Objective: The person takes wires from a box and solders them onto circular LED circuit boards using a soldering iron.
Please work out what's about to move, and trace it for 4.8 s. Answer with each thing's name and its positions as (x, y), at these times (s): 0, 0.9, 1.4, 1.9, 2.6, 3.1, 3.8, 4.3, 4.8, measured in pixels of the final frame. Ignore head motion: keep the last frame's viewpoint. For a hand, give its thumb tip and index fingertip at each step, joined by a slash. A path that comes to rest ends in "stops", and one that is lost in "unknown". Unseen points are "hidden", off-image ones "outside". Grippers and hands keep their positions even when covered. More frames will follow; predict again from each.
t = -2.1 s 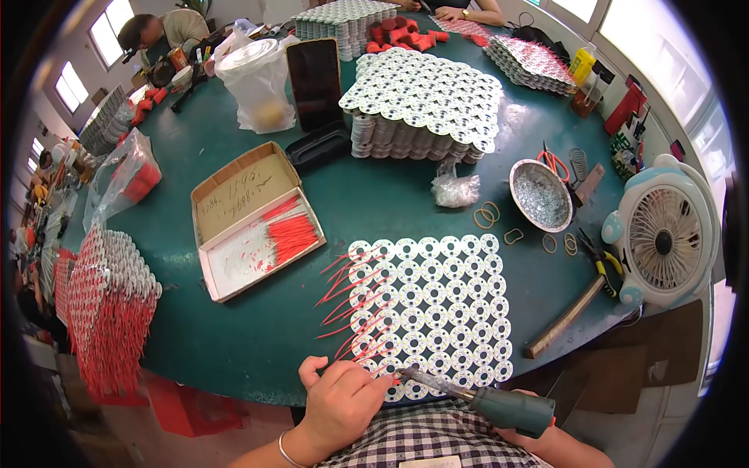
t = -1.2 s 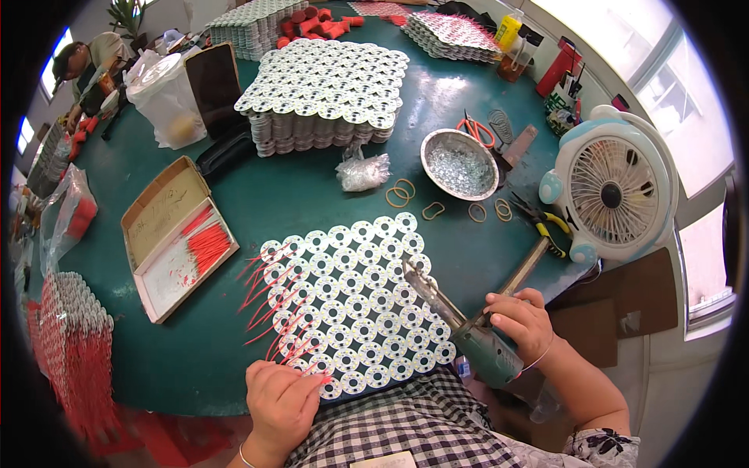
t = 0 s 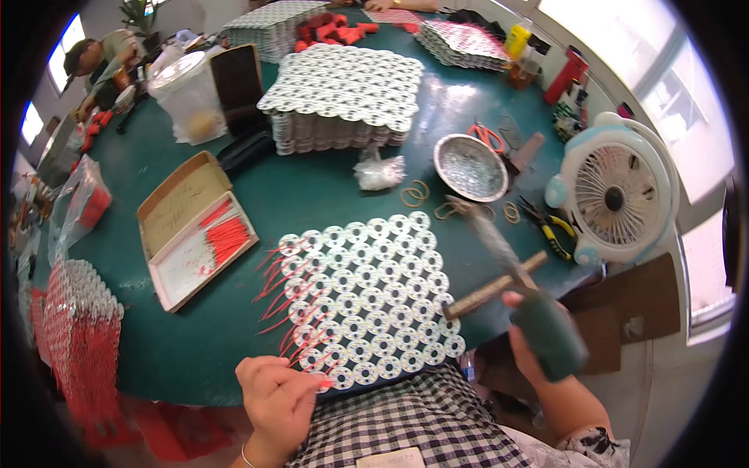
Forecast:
green soldering iron gun: (538, 322) (475, 387) (473, 391) (500, 374) (477, 392) (494, 382) (472, 387) (494, 375) (506, 338)
long brown bar: (495, 287) (515, 288) stops
small bunch of red wires: (324, 383) (351, 380) (351, 381) (355, 387) (357, 385) (358, 387) (353, 377) (352, 383) (366, 372)
left hand: (315, 384)/(319, 380) (341, 394)/(346, 386) (343, 396)/(346, 387) (341, 394)/(347, 388) (353, 397)/(351, 394) (348, 397)/(351, 391) (341, 390)/(349, 384) (341, 392)/(348, 384) (360, 377)/(361, 363)
right hand: (505, 329)/(516, 298) (469, 409)/(467, 393) (467, 409)/(461, 392) (494, 399)/(480, 381) (474, 411)/(472, 402) (490, 399)/(483, 390) (468, 409)/(463, 399) (487, 392)/(474, 383) (502, 372)/(486, 335)

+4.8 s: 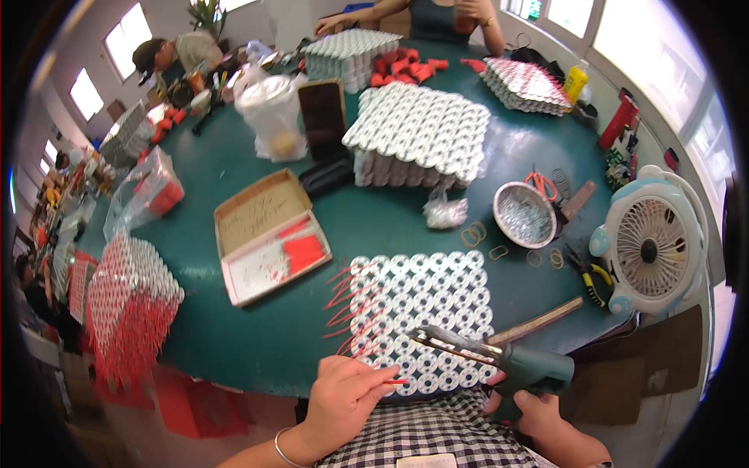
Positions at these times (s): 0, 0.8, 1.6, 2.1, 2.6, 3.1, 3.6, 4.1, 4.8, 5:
green soldering iron gun: (521, 366) (465, 303) (528, 280) (498, 306) (483, 308) (516, 283) (494, 322) (483, 319) (503, 329) (495, 335)
small bunch of red wires: (396, 381) (431, 321) (389, 277) (389, 279) (391, 278) (390, 279) (399, 285) (397, 284) (394, 285) (394, 294)
left hand: (389, 386)/(392, 373) (428, 331)/(432, 326) (376, 288)/(387, 280) (380, 292)/(388, 281) (380, 289)/(389, 282) (377, 288)/(386, 279) (388, 297)/(396, 286) (389, 294)/(394, 288) (383, 297)/(392, 289) (381, 307)/(390, 298)
right hand: (513, 396)/(504, 363) (464, 333)/(445, 304) (523, 301)/(517, 285) (495, 332)/(490, 307) (486, 332)/(481, 304) (512, 311)/(507, 285) (488, 342)/(490, 319) (481, 341)/(488, 309) (490, 349)/(488, 336) (485, 357)/(485, 342)

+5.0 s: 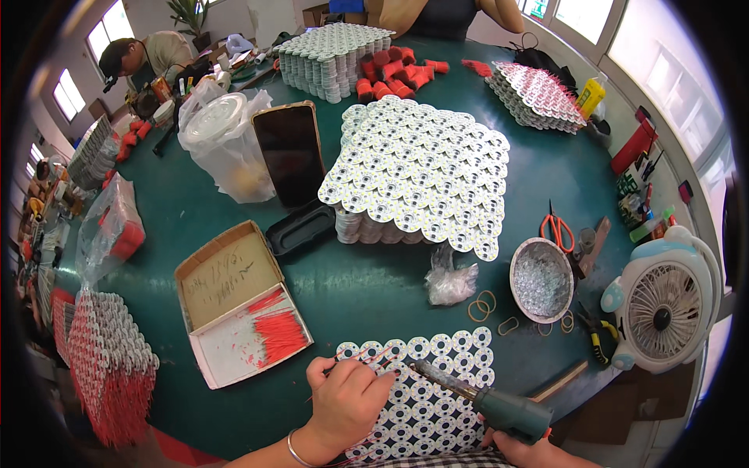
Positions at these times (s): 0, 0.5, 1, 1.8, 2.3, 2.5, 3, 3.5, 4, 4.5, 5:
green soldering iron gun: (500, 408) (488, 411) (507, 408) (494, 416) (493, 417) (506, 413) (500, 420) (493, 426) (489, 429) (509, 429) (497, 433)
small bunch of red wires: (393, 373) (392, 373) (388, 375) (397, 380) (397, 379) (394, 380) (386, 391) (392, 393) (391, 394) (398, 400) (399, 400)
left hand: (379, 387)/(389, 379) (380, 387)/(388, 379) (381, 387)/(387, 379) (387, 390)/(395, 385) (388, 390)/(394, 384) (387, 388)/(394, 383) (380, 402)/(388, 395) (384, 406)/(389, 400) (385, 405)/(388, 400) (390, 411)/(397, 404) (391, 410)/(398, 406)
right hand: (487, 430)/(488, 415) (480, 435)/(490, 405) (489, 432)/(491, 416) (486, 439)/(490, 413) (485, 439)/(490, 415) (489, 434)/(496, 409) (489, 440)/(491, 423) (488, 450)/(484, 423) (479, 449)/(487, 427) (499, 453)/(494, 428) (486, 454)/(491, 430)

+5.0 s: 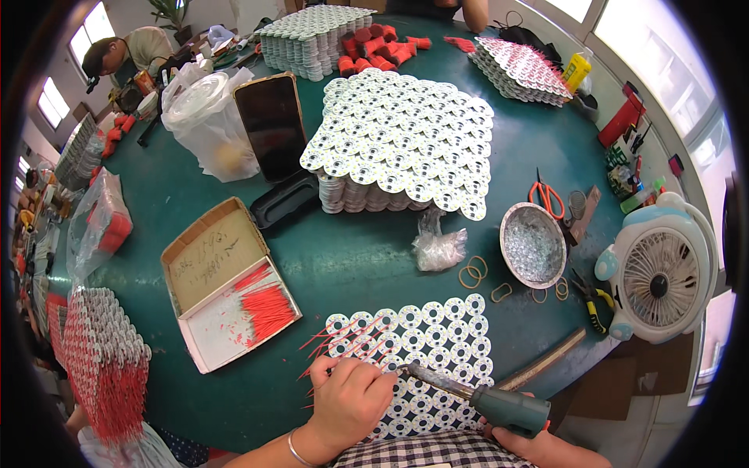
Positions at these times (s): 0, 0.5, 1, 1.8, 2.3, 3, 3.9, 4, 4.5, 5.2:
green soldering iron gun: (497, 406) (520, 364) (499, 373) (532, 370) (521, 358) (456, 389) (522, 410) (520, 423) (505, 421) (493, 423)
small bunch of red wires: hidden hidden hidden (284, 288) (260, 281) (388, 408) (369, 418) (384, 419) (395, 395) (395, 392)
left hand: (386, 386)/(393, 381) (389, 382)/(396, 375) (262, 299)/(263, 284) (272, 281)/(272, 279) (250, 285)/(253, 280) (390, 417)/(401, 406) (368, 422)/(373, 414) (370, 418)/(382, 412) (384, 404)/(390, 396) (385, 400)/(391, 394)
right hand: (488, 428)/(491, 403) (523, 395)/(482, 378) (505, 407)/(472, 382) (526, 398)/(500, 388) (518, 384)/(488, 374) (459, 438)/(419, 373) (512, 445)/(503, 405) (503, 442)/(498, 415) (487, 439)/(487, 418) (480, 441)/(486, 416)

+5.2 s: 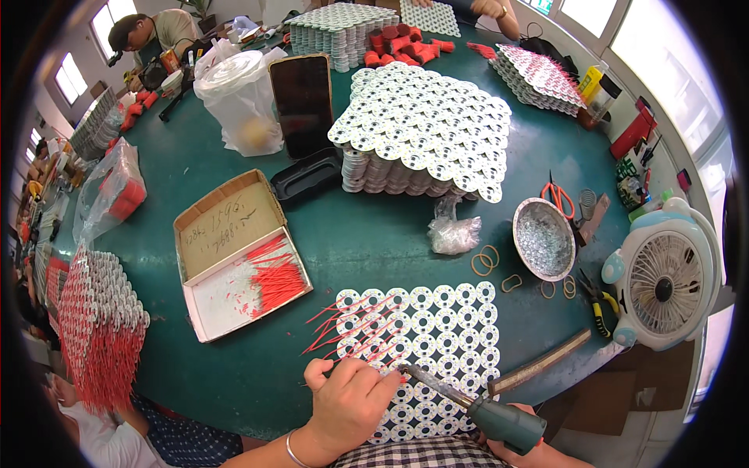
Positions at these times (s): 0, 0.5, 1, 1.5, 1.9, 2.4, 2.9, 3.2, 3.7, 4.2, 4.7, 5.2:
green soldering iron gun: (495, 419) (510, 418) (495, 421) (513, 411) (503, 420) (488, 427) (512, 422) (503, 431) (492, 435) (508, 427) (492, 436) (502, 434)
small bunch of red wires: (399, 378) (396, 380) (403, 382) (402, 380) (391, 394) (395, 393) (393, 393) (401, 401) (400, 397) (395, 409) stops
left hand: (388, 386)/(394, 379) (381, 388)/(390, 383) (390, 391)/(399, 385) (387, 389)/(397, 384) (383, 402)/(387, 398) (385, 402)/(391, 399) (379, 400)/(388, 398) (390, 408)/(400, 404) (390, 408)/(398, 404) (386, 415)/(392, 410) stops
right hand: (480, 438)/(489, 411) (487, 442)/(492, 412) (481, 440)/(480, 426) (487, 436)/(483, 419) (488, 438)/(484, 421) (477, 442)/(476, 433) (494, 445)/(498, 417) (492, 450)/(490, 433) (481, 449)/(482, 438) (492, 447)/(489, 426) (480, 453)/(481, 441) (490, 453)/(489, 438)

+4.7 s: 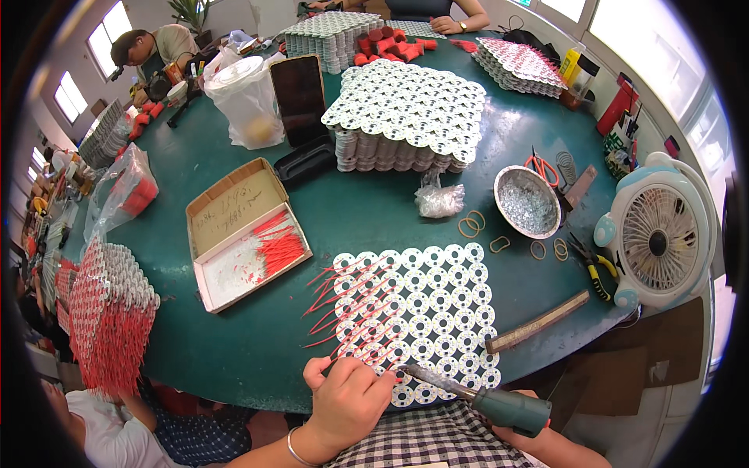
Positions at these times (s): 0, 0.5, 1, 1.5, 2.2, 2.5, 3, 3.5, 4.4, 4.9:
green soldering iron gun: (499, 406) (509, 404) (505, 411) (527, 397) (514, 413) (505, 419) (504, 417) (514, 419) (566, 354) (542, 311)
small bunch of red wires: (396, 374) (394, 378) (401, 382) (401, 383) (389, 401) (395, 396) (397, 394) (400, 398) (401, 400) (401, 298)
left hand: (387, 386)/(388, 380) (387, 386)/(392, 381) (392, 391)/(395, 387) (394, 390)/(396, 387) (379, 411)/(388, 405) (383, 407)/(391, 402) (385, 405)/(388, 399) (392, 410)/(395, 402) (390, 408)/(397, 403) (387, 309)/(394, 300)
right hand: (488, 425)/(487, 412) (497, 424)/(496, 410) (496, 429)/(494, 419) (510, 424)/(504, 403) (507, 437)/(498, 415) (497, 439)/(491, 424) (496, 438)/(497, 419) (507, 436)/(502, 420) (559, 386)/(543, 361) (544, 326)/(537, 307)

